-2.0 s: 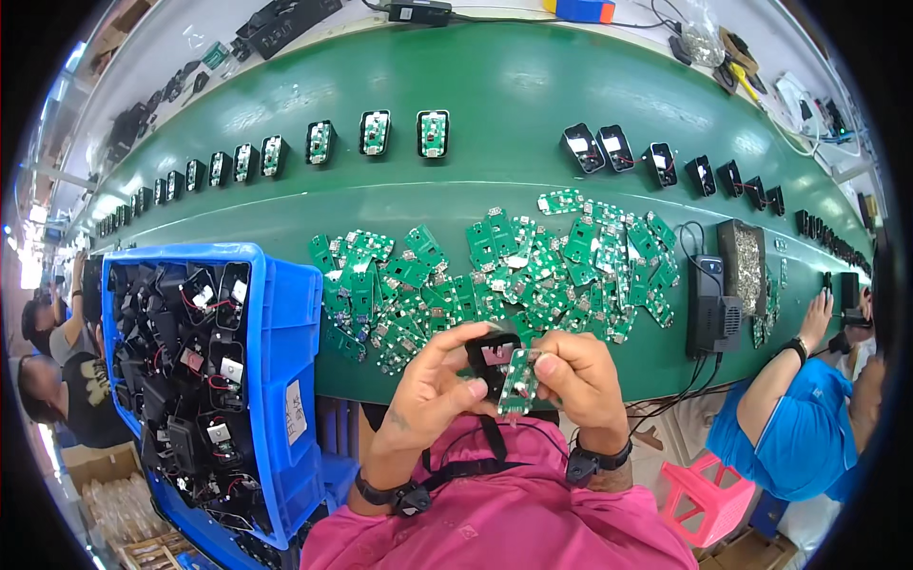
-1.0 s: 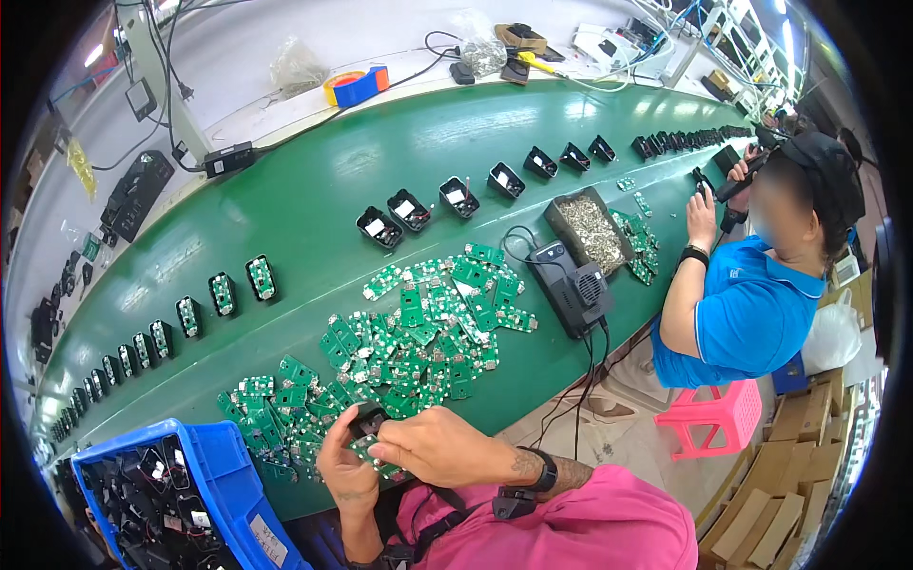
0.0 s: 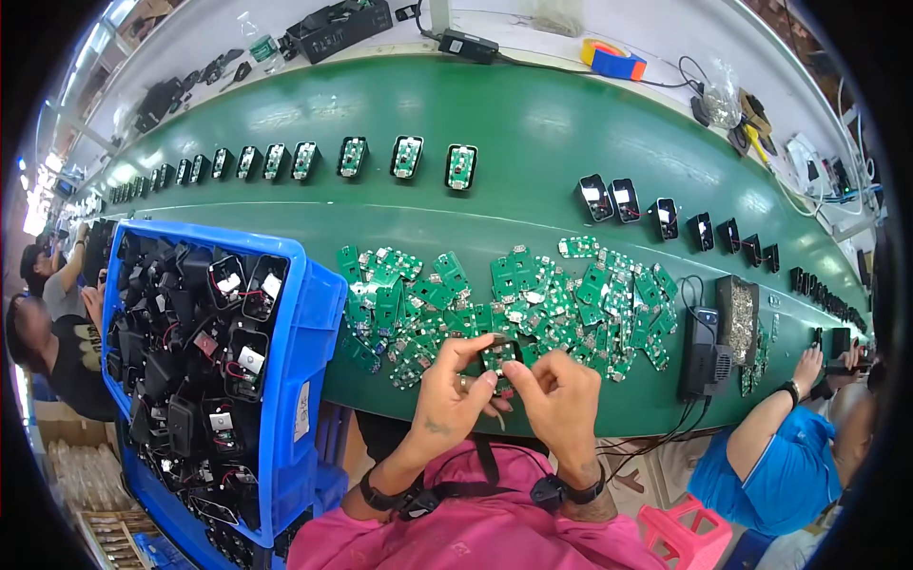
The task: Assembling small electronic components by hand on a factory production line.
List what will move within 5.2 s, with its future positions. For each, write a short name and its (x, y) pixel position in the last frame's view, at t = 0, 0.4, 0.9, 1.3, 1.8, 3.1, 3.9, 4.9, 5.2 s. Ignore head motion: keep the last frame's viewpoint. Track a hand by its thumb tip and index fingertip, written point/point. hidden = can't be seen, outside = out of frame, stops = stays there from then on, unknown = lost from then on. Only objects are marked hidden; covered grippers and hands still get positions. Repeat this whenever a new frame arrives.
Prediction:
black plastic housing: (499, 361) (502, 360) (509, 355) (503, 324) (511, 167) stops
green circuit board: (499, 361) (502, 360) (508, 355) (505, 324) (511, 165) stops
black plastic housing: (595, 198) (595, 198) (595, 198) (595, 198) hidden (445, 373) (504, 345) (505, 333) (511, 340)
green circuit board: (578, 247) (578, 247) (578, 247) (578, 247) (578, 247) (580, 246) (550, 339) (494, 352) (488, 353)
left hand: (493, 374)/(489, 337) (496, 370)/(496, 339) (495, 367)/(496, 335) (473, 347)/(460, 312) (475, 379)/(479, 349) (458, 390)/(445, 344) (511, 378)/(475, 316) (491, 368)/(476, 309) (492, 370)/(480, 311)
right hand: (519, 367)/(527, 373) (517, 361)/(514, 322) (512, 357)/(513, 322) (517, 341)/(503, 283) (544, 196)/(556, 147) (587, 255)/(600, 231) (542, 335)/(528, 334) (521, 331)/(518, 325) (515, 339)/(518, 329)

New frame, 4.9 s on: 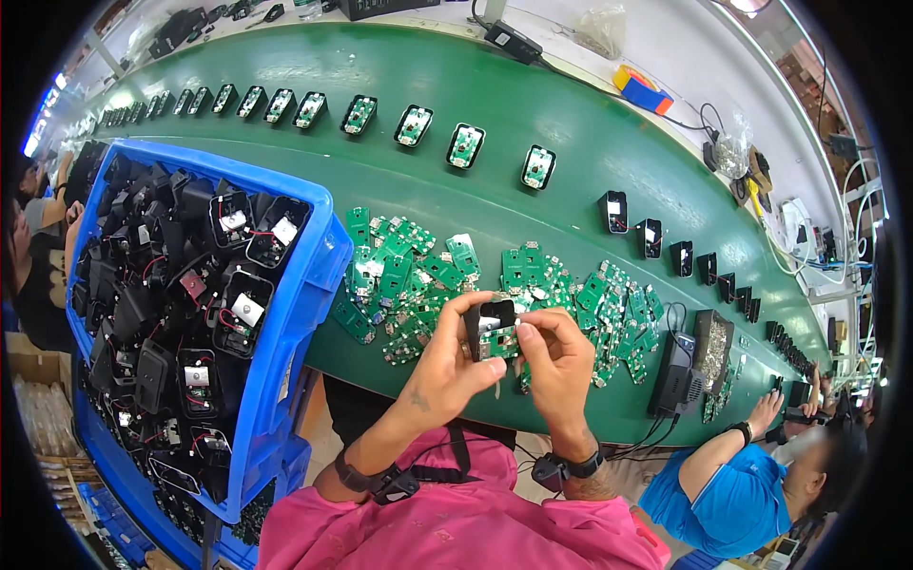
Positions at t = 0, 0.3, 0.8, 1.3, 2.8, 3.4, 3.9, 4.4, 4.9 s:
black plastic housing: (492, 326) (495, 335) (504, 341) (495, 348) (465, 347) (467, 354) (508, 326) (471, 354) (475, 340)
green circuit board: (498, 342) (489, 342) (494, 357) (493, 366) (475, 356) (469, 384) (501, 348) (469, 357) (474, 342)
left hand: (497, 356)/(487, 296) (493, 360)/(487, 300) (499, 364)/(493, 312) (483, 380)/(481, 315) (461, 385)/(452, 315) (460, 372)/(466, 328) (473, 365)/(486, 308) (459, 365)/(459, 325) (462, 349)/(466, 314)
right hand: (526, 325)/(522, 319) (518, 332)/(521, 323) (509, 350)/(497, 350) (510, 380)/(512, 378) (481, 359)/(482, 369) (473, 376)/(479, 383) (508, 359)/(513, 374) (483, 361)/(493, 367) (482, 336)/(478, 305)

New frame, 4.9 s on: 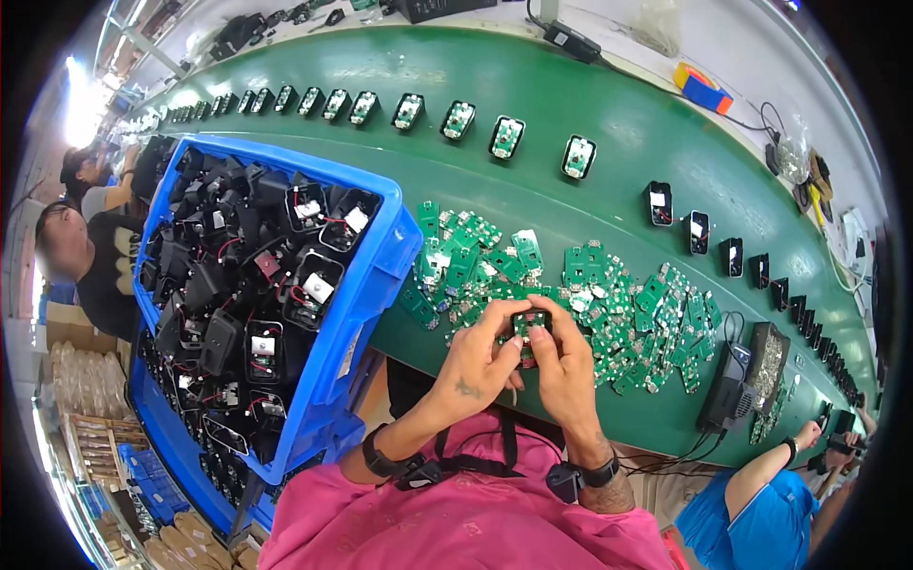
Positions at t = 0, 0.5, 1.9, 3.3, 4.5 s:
black plastic housing: (528, 332) (528, 302) (577, 163) stops
green circuit board: (526, 333) (533, 296) (577, 162) stops
black plastic housing: (659, 204) (659, 204) (637, 216) (472, 337) (519, 331)
left hand: (514, 340)/(520, 306) (501, 297)/(520, 308) (530, 364)/(528, 328) (467, 338)/(465, 311) (494, 309)/(518, 302)
right hand: (534, 329)/(532, 298) (557, 300)/(549, 264) (644, 248)/(635, 188) (563, 276)/(570, 265) (561, 308)/(563, 285)

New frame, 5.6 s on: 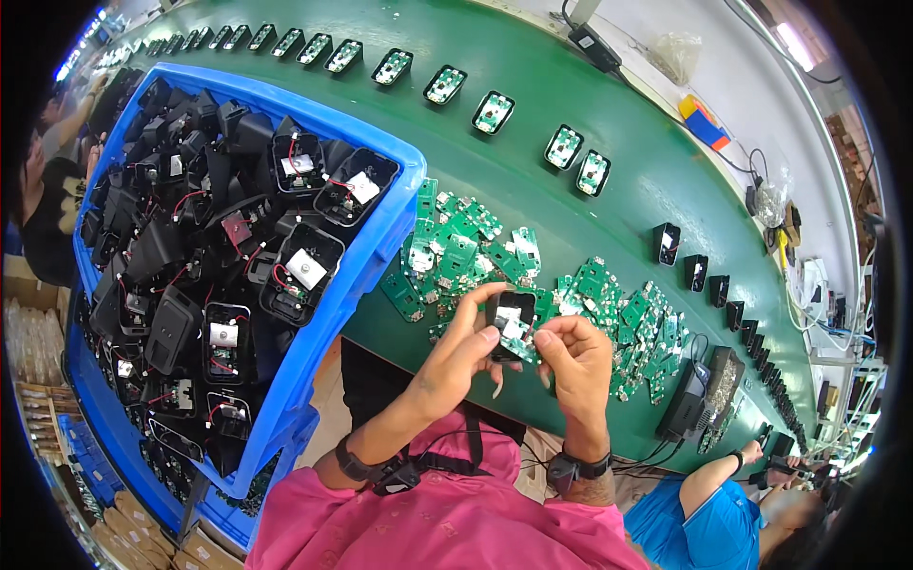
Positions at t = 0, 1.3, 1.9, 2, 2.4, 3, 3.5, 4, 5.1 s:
black plastic housing: (511, 319) (503, 326) (509, 337) (514, 341) (517, 338) (477, 325) (490, 343) (490, 311) (497, 316)
green circuit board: (516, 342) (502, 342) (507, 361) (509, 362) (518, 353) (490, 342) (509, 358) (500, 341) (505, 333)
left hand: (492, 329)/(499, 290) (499, 348)/(494, 298) (501, 370)/(497, 303) (503, 374)/(501, 306) (504, 372)/(506, 309) (489, 368)/(479, 295) (491, 373)/(493, 311) (501, 340)/(478, 278) (482, 338)/(494, 287)
right hand: (537, 334)/(537, 339) (517, 354)/(512, 352) (522, 375)/(526, 373) (525, 377)/(529, 376) (524, 369)/(526, 371) (512, 347)/(513, 348) (544, 346)/(538, 350) (529, 351)/(530, 350) (525, 345)/(527, 358)

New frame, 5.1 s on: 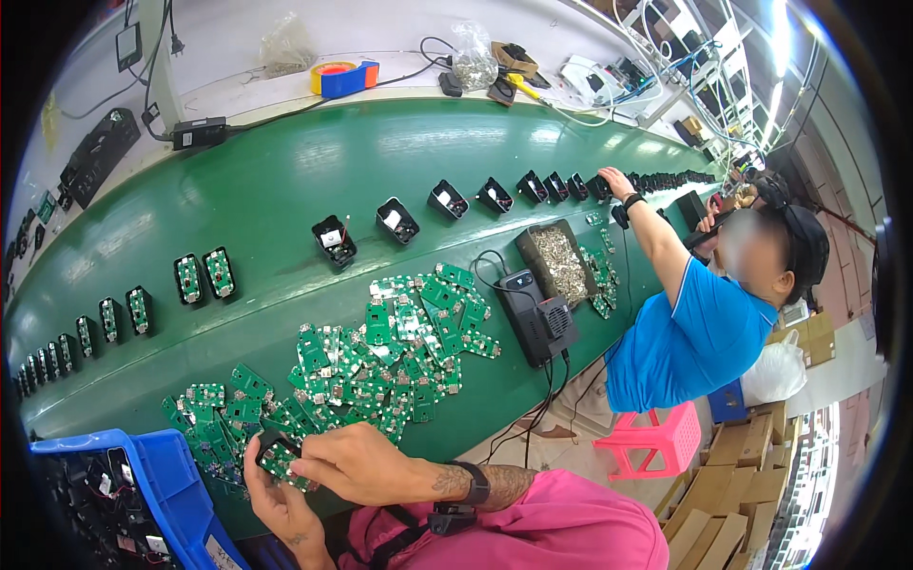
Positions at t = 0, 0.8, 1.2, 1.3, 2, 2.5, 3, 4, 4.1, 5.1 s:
black plastic housing: (277, 453) (253, 478) (249, 483) (247, 482) (246, 484) (231, 499) (234, 496) (183, 313) stops
green circuit board: (287, 465) (254, 480) (249, 484) (248, 483) (246, 484) (225, 493) (233, 496) (183, 311) stops
black plastic housing: (334, 241) (334, 241) (334, 241) (334, 241) (334, 241) (334, 241) (334, 241) (309, 251) (308, 252) (275, 510)
left hand: (286, 477)/(252, 438) (303, 472)/(279, 440) (297, 470)/(277, 440) (295, 470)/(275, 439) (288, 465)/(268, 438) (261, 461)/(286, 468) (278, 467)/(265, 443) (324, 504)/(280, 470) (325, 503)/(284, 469) (285, 516)/(263, 489)
right hand: (299, 466)/(318, 467) (309, 458)/(281, 421) (304, 459)/(281, 424) (304, 459)/(281, 425) (304, 463)/(275, 419) (302, 483)/(267, 433) (312, 477)/(245, 430) (322, 242)/(277, 203) (325, 247)/(282, 208) (289, 511)/(258, 498)

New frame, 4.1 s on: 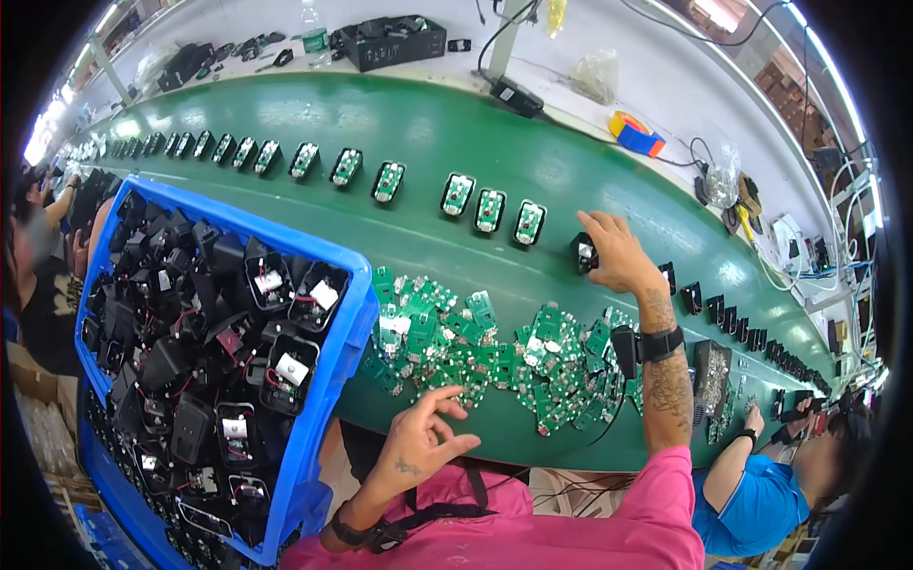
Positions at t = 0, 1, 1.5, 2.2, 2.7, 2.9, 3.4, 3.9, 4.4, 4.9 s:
black plastic housing: (585, 254) (423, 417) (394, 409) (436, 396) (420, 393) (433, 407) (427, 402) (432, 391) (444, 396) (454, 394)
green circuit board: hidden hidden hidden (483, 383) (497, 401) (489, 382) (490, 390) (459, 402) (446, 399) (449, 408)
left hand: (473, 438)/(461, 390) (433, 426)/(420, 393) (391, 415)/(386, 385) (463, 432)/(421, 358) (429, 421)/(410, 357) (442, 432)/(425, 367) (439, 418)/(421, 360) (435, 404)/(417, 355) (449, 414)/(440, 365) (455, 412)/(445, 365)
right hand: (597, 260)/(586, 209) (453, 424)/(435, 397) (456, 329)/(436, 317) (493, 373)/(475, 371) (498, 387)/(483, 388) (493, 376)/(481, 379) (485, 381)/(475, 389) (475, 385)/(466, 378) (483, 386)/(486, 361) (466, 405)/(455, 399)

